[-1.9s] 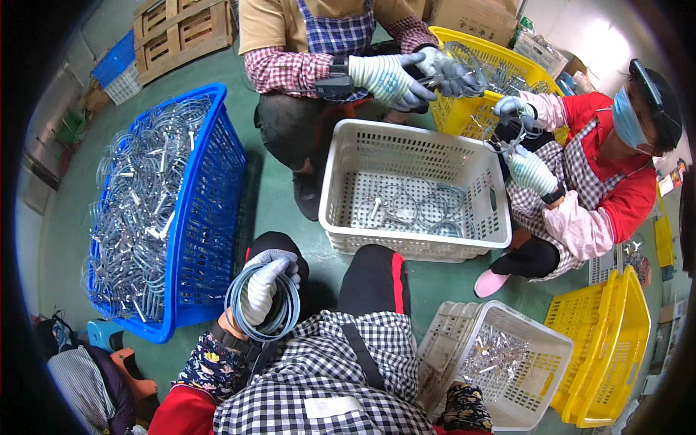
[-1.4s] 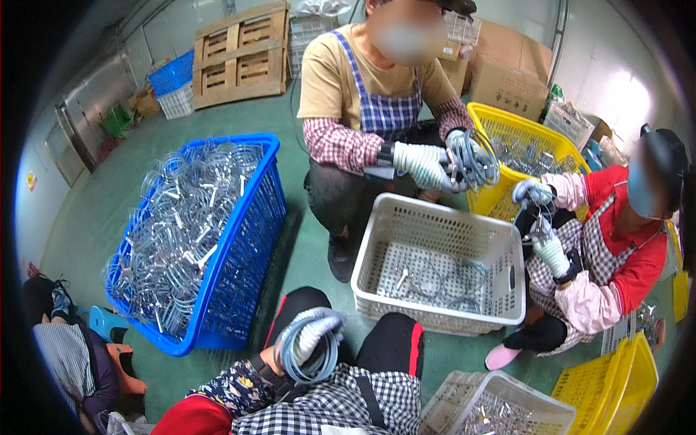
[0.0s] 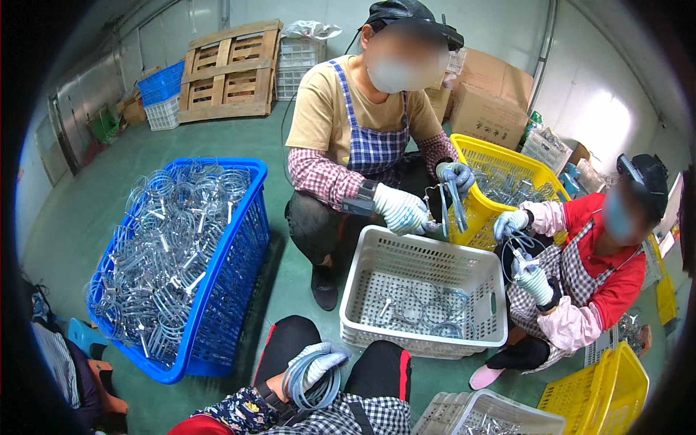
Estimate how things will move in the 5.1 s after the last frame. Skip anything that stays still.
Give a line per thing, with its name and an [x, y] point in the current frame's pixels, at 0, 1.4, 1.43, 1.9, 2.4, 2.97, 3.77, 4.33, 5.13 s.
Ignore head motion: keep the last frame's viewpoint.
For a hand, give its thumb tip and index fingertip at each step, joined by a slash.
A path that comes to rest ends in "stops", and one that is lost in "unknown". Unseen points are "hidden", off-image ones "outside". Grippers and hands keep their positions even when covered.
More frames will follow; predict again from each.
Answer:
bunch of blue-grey rings: [312, 381] [336, 398] [341, 396] [326, 399] [308, 402] [294, 389] [298, 377] [300, 370] [306, 387]
metal holder with wavy wire arms: hidden [368, 354] [364, 352] [335, 326] [328, 342] [300, 332] [323, 315] [292, 315] [312, 334]
left hand: [341, 356]/[346, 358] [372, 374]/[383, 362] [372, 369]/[383, 356] [339, 347]/[351, 339] [341, 368]/[346, 359] [318, 347]/[339, 341] [331, 336]/[328, 318] [324, 323]/[327, 314] [329, 358]/[336, 344]
right hand: outside [385, 387]/[383, 370] [386, 385]/[390, 363] [304, 364]/[307, 344] [343, 312]/[341, 297] [322, 374]/[322, 359] [291, 353]/[302, 336] [320, 395]/[326, 385] [401, 331]/[401, 317]

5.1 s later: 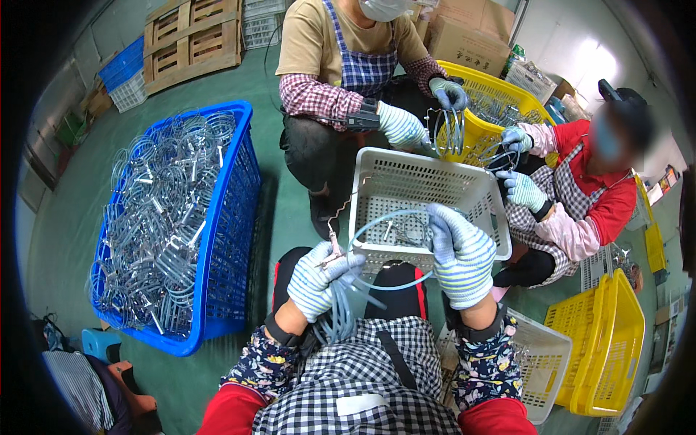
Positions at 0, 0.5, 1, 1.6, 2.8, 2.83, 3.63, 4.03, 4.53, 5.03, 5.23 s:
bunch of blue-grey rings: [337, 312] [345, 348] [341, 351] [358, 325] [313, 313] [315, 312] [337, 343] stops
metal holder with wavy wire arms: [335, 252] [370, 292] [371, 295] [357, 260] [341, 262] [343, 259] [360, 286] [366, 290] [370, 287] [368, 283] [369, 281]
blue-grey ring: [394, 250] [415, 266] [397, 288] [380, 250] [350, 241] [350, 239] [370, 272] [380, 281] hidden hidden hidden
blue-grey ring: hidden hidden hidden hidden [373, 281] [376, 278] [401, 275] [408, 277] [399, 280] [392, 282] [393, 277]
left hand: [355, 276]/[362, 258] [376, 313]/[389, 304] [371, 315]/[377, 302] [366, 283]/[378, 266] [354, 264]/[363, 263] [354, 264]/[363, 264] [367, 297]/[371, 292] [377, 315]/[387, 304] [376, 308]/[383, 297] [363, 298]/[369, 291] [364, 300]/[373, 296]
right hand: [433, 227]/[430, 214] [435, 219]/[430, 206] [410, 254]/[390, 250] [382, 276]/[380, 257] [395, 283]/[399, 254] [399, 282]/[403, 255] [425, 233]/[424, 220] [428, 240]/[415, 236] [400, 258]/[400, 257] [393, 263]/[396, 263] [399, 256]/[397, 258]

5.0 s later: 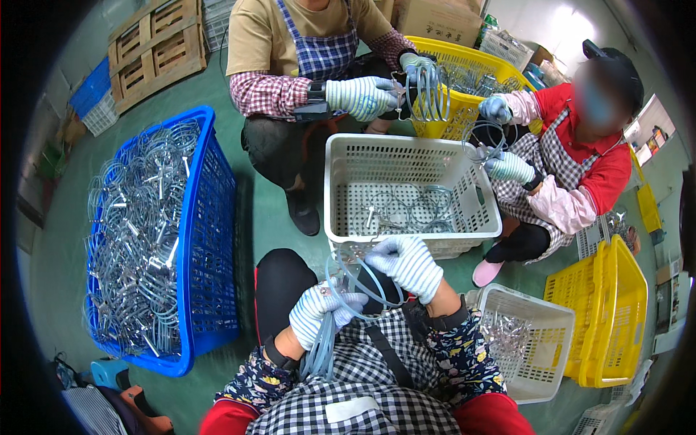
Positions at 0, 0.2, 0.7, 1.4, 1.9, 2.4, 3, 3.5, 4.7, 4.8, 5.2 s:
bunch of blue-grey rings: [321, 350] [320, 351] [319, 349] [316, 332] [332, 334] [333, 334] [312, 318] [306, 311] [314, 331] [314, 332] [311, 337]
metal holder with wavy wire arms: [346, 282] [345, 281] [337, 285] [336, 263] [330, 262] [333, 263] [337, 261] [321, 250] [332, 264] [333, 264] [340, 273]
blue-grey ring: [372, 277] [371, 273] [368, 276] [344, 239] hidden hidden hidden hidden hidden hidden hidden
left hand: [341, 300]/[349, 290] [342, 301]/[352, 295] [347, 291]/[356, 296] [336, 278]/[343, 270] [343, 286]/[347, 275] [346, 288]/[351, 277] [346, 272]/[354, 282] [332, 262]/[339, 266] [336, 296]/[338, 280] [337, 297]/[339, 281] [341, 301]/[346, 288]
right hand: [370, 258]/[374, 256] [374, 251]/[374, 251] [382, 257]/[366, 259] [356, 281]/[371, 268] [360, 258]/[358, 239] [360, 257]/[357, 243] [369, 280]/[374, 251] [331, 328]/[329, 319] [386, 220]/[390, 217] [383, 219]/[388, 217] [390, 229]/[391, 238]

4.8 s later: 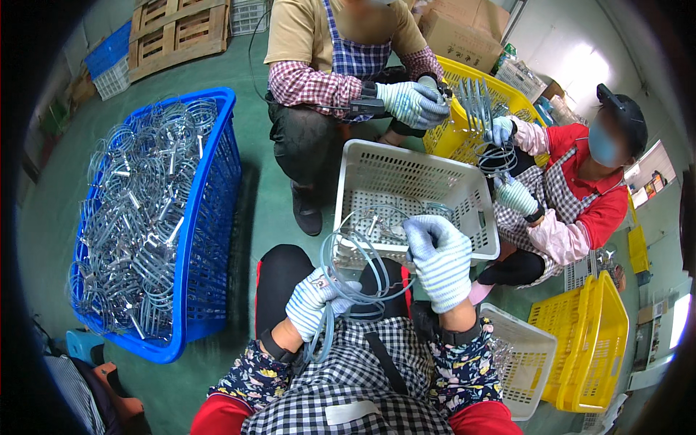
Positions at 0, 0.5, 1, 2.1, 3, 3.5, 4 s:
bunch of blue-grey rings: [321, 332] [318, 336] [316, 340] [317, 344] [309, 320] [308, 319] [322, 341]
metal holder with wavy wire arms: [347, 266] [354, 276] [355, 279] [362, 284] [356, 265] [342, 253] [357, 276]
left hand: [347, 299]/[352, 283] [351, 304]/[358, 291] [347, 297]/[353, 280] [350, 306]/[356, 301] [353, 292]/[356, 292] [348, 281]/[352, 280] [344, 294]/[352, 282]
right hand: [412, 228]/[413, 227] [414, 238]/[411, 247] [406, 255]/[403, 259] [407, 246]/[404, 234] [394, 273]/[391, 261] [378, 312]/[376, 309] [435, 238]/[430, 231]

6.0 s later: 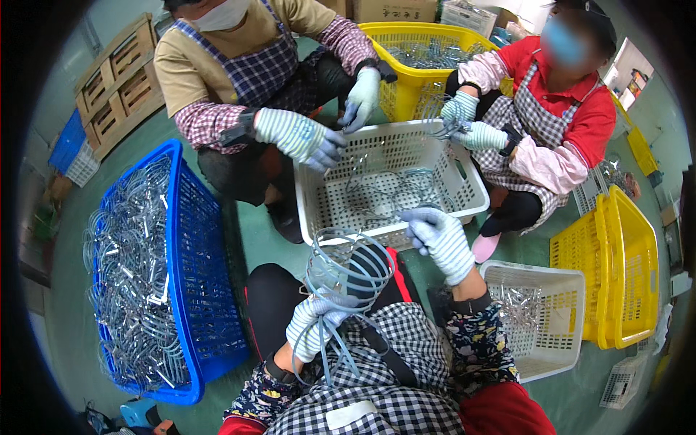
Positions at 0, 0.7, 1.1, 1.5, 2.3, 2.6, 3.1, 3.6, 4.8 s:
bunch of blue-grey rings: [326, 348] [320, 333] [327, 322] [307, 337] hidden hidden [177, 248] [277, 246] [316, 298]
metal holder with wavy wire arms: [346, 272] [307, 252] [312, 244] [292, 245] hidden hidden hidden hidden hidden
left hand: [337, 309]/[342, 295] [316, 290]/[326, 282] [320, 302]/[326, 285] [301, 299]/[320, 272] unknown
right hand: [414, 222]/[404, 218] [358, 294]/[345, 299] [325, 314]/[332, 307] [325, 303]/[327, 299] [407, 320]/[408, 316] [463, 316]/[460, 309] [495, 314]/[493, 317] [476, 324]/[480, 325] [475, 347]/[474, 333]

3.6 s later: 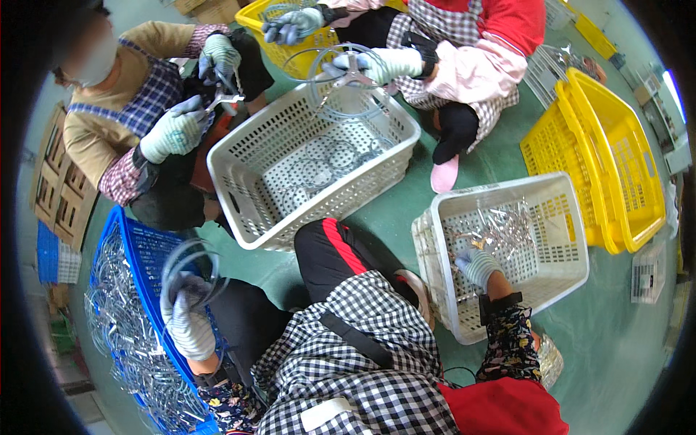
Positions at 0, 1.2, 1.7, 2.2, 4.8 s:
bunch of blue-grey rings: [194, 274] [238, 310] [242, 312] [249, 314] [223, 352]
left hand: [181, 295]/[178, 273] [209, 319]/[219, 295] [217, 310]/[220, 291] [225, 300]/[233, 285] [225, 325]/[231, 302]
right hand: [458, 261]/[464, 260] [471, 281]/[466, 266] [470, 261]/[474, 257] [455, 264]/[458, 263] [201, 259]/[205, 267]

